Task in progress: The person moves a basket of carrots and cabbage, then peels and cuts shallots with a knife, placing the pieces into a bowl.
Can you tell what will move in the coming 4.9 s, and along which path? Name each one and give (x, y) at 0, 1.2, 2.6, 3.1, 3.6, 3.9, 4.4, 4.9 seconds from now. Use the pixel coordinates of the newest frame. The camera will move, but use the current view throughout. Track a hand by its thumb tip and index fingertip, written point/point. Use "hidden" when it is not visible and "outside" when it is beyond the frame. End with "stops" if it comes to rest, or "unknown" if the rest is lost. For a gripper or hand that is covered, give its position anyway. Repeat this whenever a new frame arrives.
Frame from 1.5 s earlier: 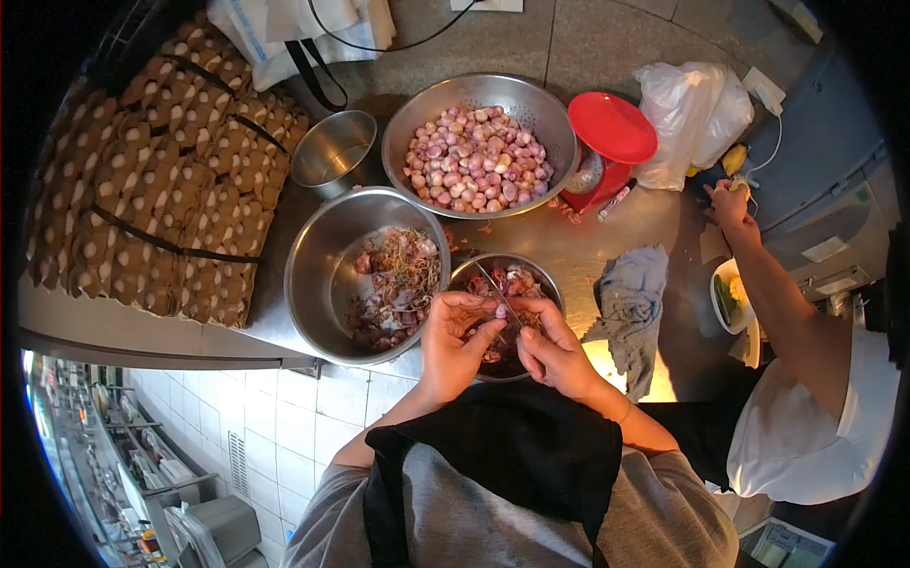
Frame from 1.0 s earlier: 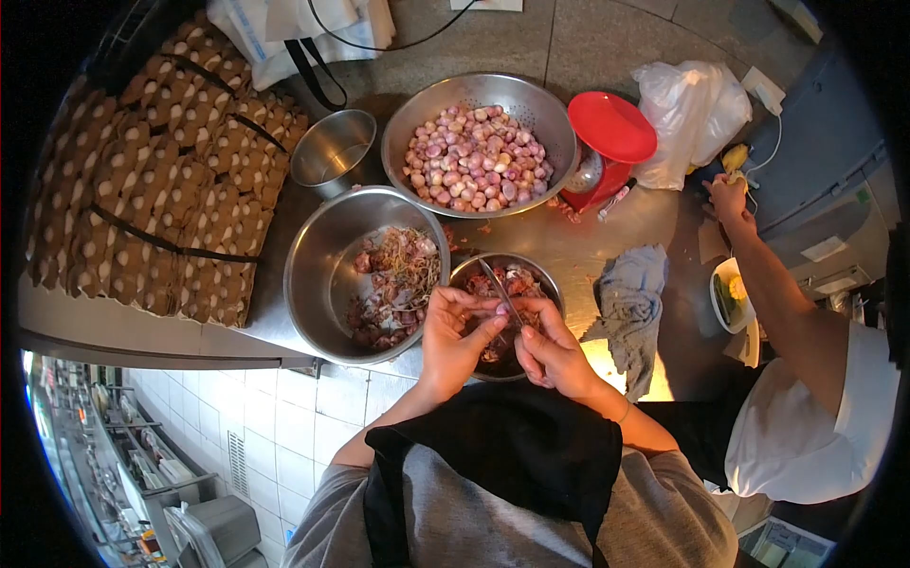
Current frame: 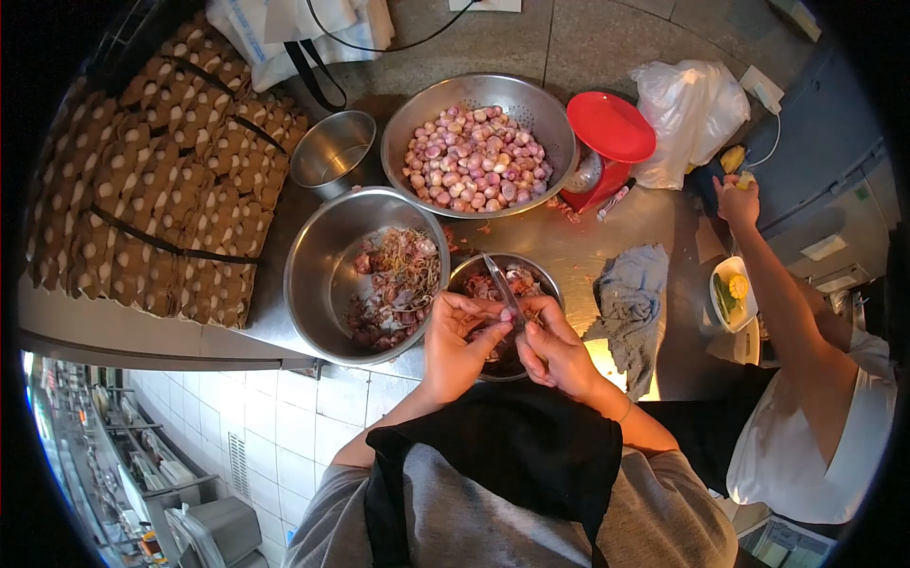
small paring knife: (510, 298) (512, 299) (510, 299) (514, 293) (496, 312) (503, 307) stops
left hand: (503, 325)/(472, 307) (493, 315)/(468, 299) stops
right hand: (533, 321)/(514, 311) (532, 328)/(515, 298) (528, 332)/(513, 300) (534, 325)/(520, 293) (519, 340)/(509, 303) (522, 338)/(510, 313) (520, 339)/(511, 306) (524, 334)/(512, 304)

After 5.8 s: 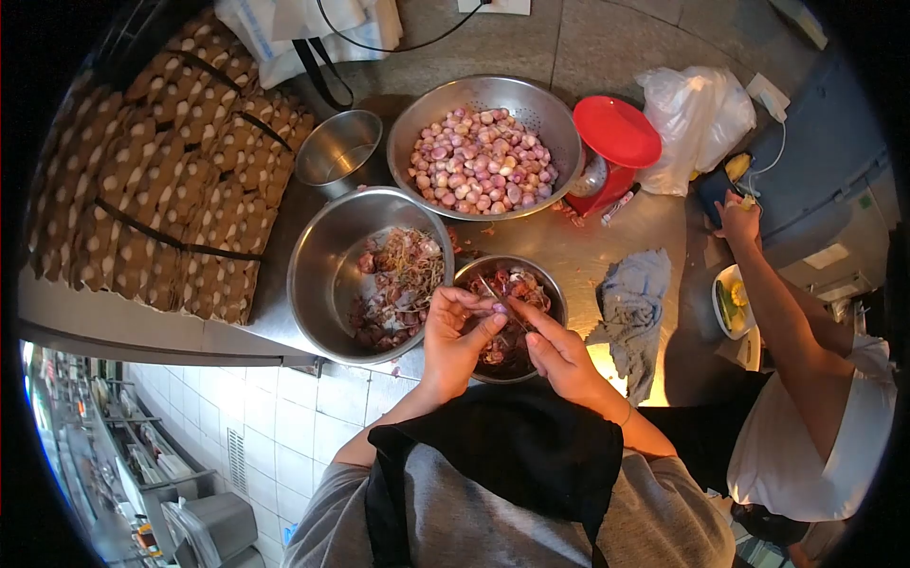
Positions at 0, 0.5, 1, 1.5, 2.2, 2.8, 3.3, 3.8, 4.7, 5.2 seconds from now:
small paring knife: (506, 308) (516, 298) (507, 304) (505, 307) (517, 301) (506, 310) (516, 306) (518, 302) (527, 293) (530, 292)
left hand: (500, 320)/(471, 302) (498, 318)/(477, 305) (500, 319)/(491, 308) (501, 320)/(493, 306) (495, 315)/(493, 297) (494, 315)/(494, 297) (493, 313)/(485, 293) (492, 311)/(493, 301) (400, 177)/(402, 162) (381, 226)/(380, 233)
right hand: (528, 340)/(517, 309) (536, 328)/(525, 297) (528, 337)/(513, 305) (528, 341)/(514, 306) (540, 329)/(518, 304) (532, 341)/(522, 304) (537, 336)/(525, 307) (534, 332)/(520, 303) (539, 321)/(533, 289) (539, 318)/(531, 291)

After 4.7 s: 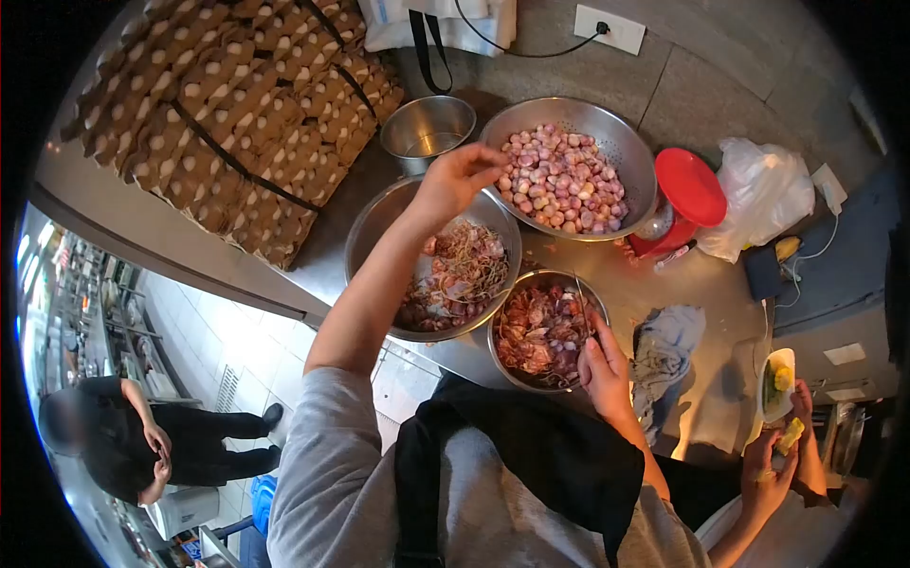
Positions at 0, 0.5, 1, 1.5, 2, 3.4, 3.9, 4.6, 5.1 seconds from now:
small paring knife: (584, 312) (587, 311) (555, 311) (526, 307) (511, 312) (535, 296) (545, 291) (550, 290) (587, 263)
plump pink shallot: hidden (449, 219) (517, 270) (518, 269) (510, 276) (528, 298) (535, 309) (530, 311) (498, 295)
left hand: (499, 172)/(503, 158) (458, 213)/(454, 219) (496, 269)/(519, 262) (504, 271)/(518, 260) (499, 271)/(511, 265) (523, 301)/(530, 291) (533, 319)/(536, 302) (528, 323)/(531, 289) (495, 292)/(508, 268)
right hand: (589, 340)/(590, 310) (590, 338)/(588, 311) (557, 346)/(569, 299) (530, 346)/(545, 303) (517, 340)/(536, 301) (537, 328)/(542, 309) (549, 325)/(544, 314) (556, 325)/(546, 311) (591, 301)/(575, 291)

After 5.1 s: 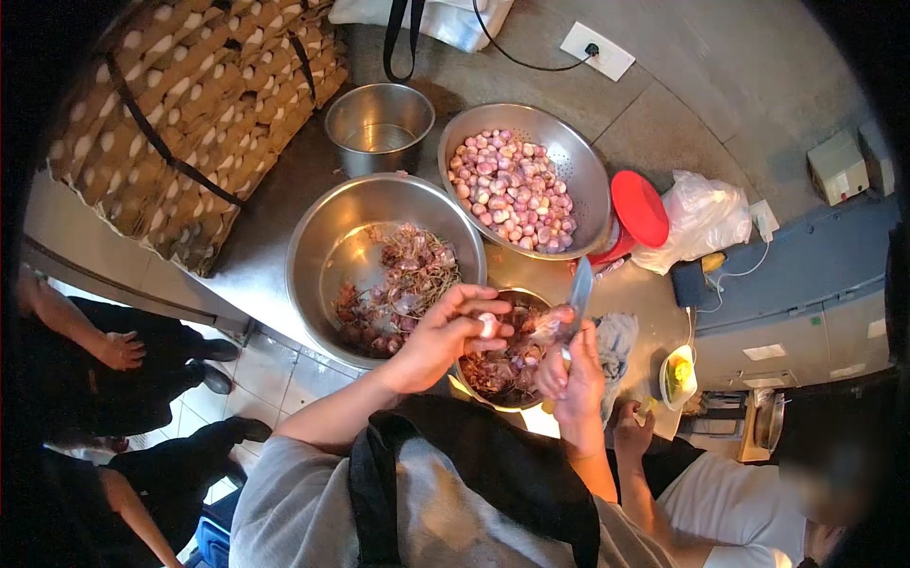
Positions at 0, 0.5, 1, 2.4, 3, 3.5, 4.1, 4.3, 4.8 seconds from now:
small paring knife: (579, 295) (473, 263) (478, 271) (517, 303) (547, 307) (517, 316) (520, 316) (531, 310) (530, 321)
plump pink shallot: (486, 325) (374, 259) (445, 281) (503, 303) (509, 313) (509, 314) (512, 313) (514, 312) (518, 317)
left hand: (485, 322)/(494, 296) (371, 256)/(372, 237) (439, 289)/(441, 266) (505, 317)/(493, 291) (503, 314)/(506, 290) (507, 323)/(502, 307) (509, 325)/(497, 304) (509, 324)/(502, 303) (517, 323)/(518, 301)
right hand: (582, 332)/(565, 322) (484, 292)/(462, 274) (492, 318)/(483, 276) (526, 337)/(520, 303) (551, 336)/(552, 303) (525, 352)/(527, 314) (528, 348)/(526, 315) (536, 343)/(530, 313) (535, 353)/(535, 321)

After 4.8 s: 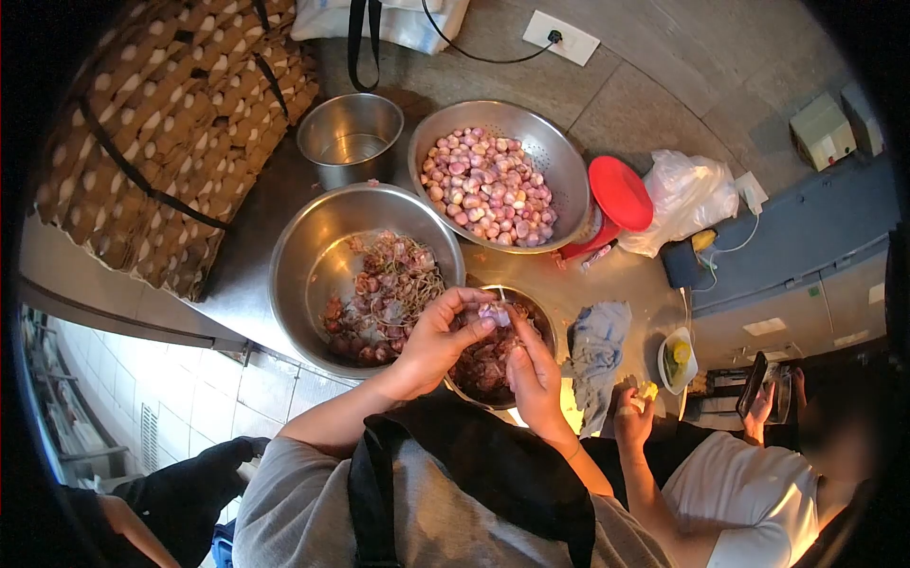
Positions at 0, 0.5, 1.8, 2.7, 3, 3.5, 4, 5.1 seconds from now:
small paring knife: (508, 318) (498, 320) (499, 334) (501, 323) (540, 308) (511, 320) (535, 310) (518, 323)
left hand: (493, 322)/(492, 299) (492, 329)/(483, 312) (493, 328)/(489, 306) (491, 326)/(487, 307) (489, 331)/(493, 312) (491, 326)/(495, 306) (491, 326)/(500, 307) (503, 344)/(496, 317)
right hand: (515, 351)/(513, 318) (506, 359)/(509, 320) (514, 364)/(517, 326) (515, 356)/(513, 322) (541, 341)/(540, 312) (518, 354)/(513, 323) (539, 346)/(541, 312) (526, 355)/(518, 324)

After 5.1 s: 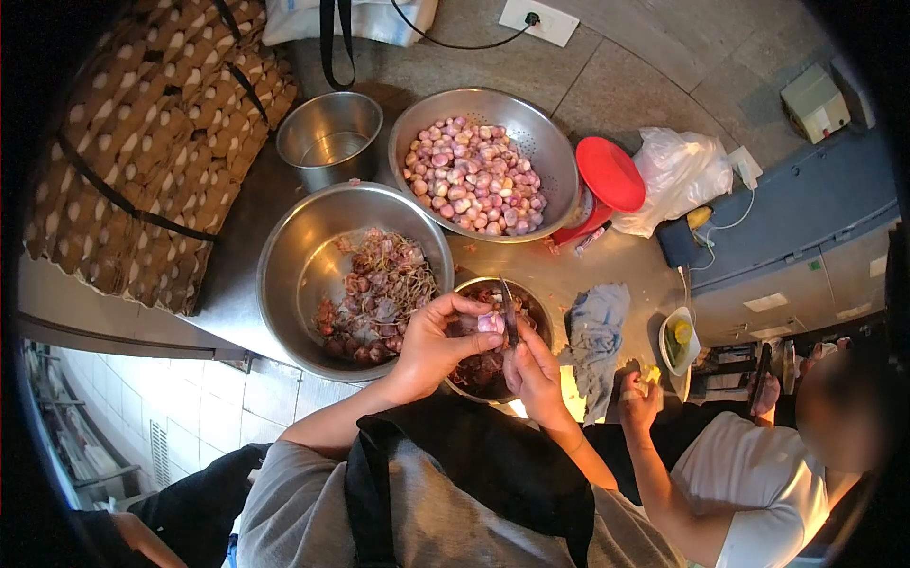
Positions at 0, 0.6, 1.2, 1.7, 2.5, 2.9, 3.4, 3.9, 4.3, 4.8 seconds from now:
small paring knife: (509, 315) (514, 312) (510, 317) (504, 318) (550, 291) (499, 318) (527, 311) stops
left hand: (494, 339)/(485, 312) (496, 337)/(487, 313) (488, 331)/(481, 308) (489, 327)/(494, 301) (491, 324)/(492, 299) (492, 329)/(492, 310) (489, 317)/(484, 296) (482, 177)/(487, 131) (420, 195)/(420, 174) (460, 134)/(453, 129)
right hand: (519, 348)/(510, 316) (526, 342)/(512, 312) (523, 348)/(506, 314) (514, 349)/(507, 315) (550, 324)/(545, 296) (512, 352)/(515, 312) (531, 336)/(529, 309) (525, 339)/(524, 310) (523, 336)/(523, 311) (525, 339)/(526, 317)

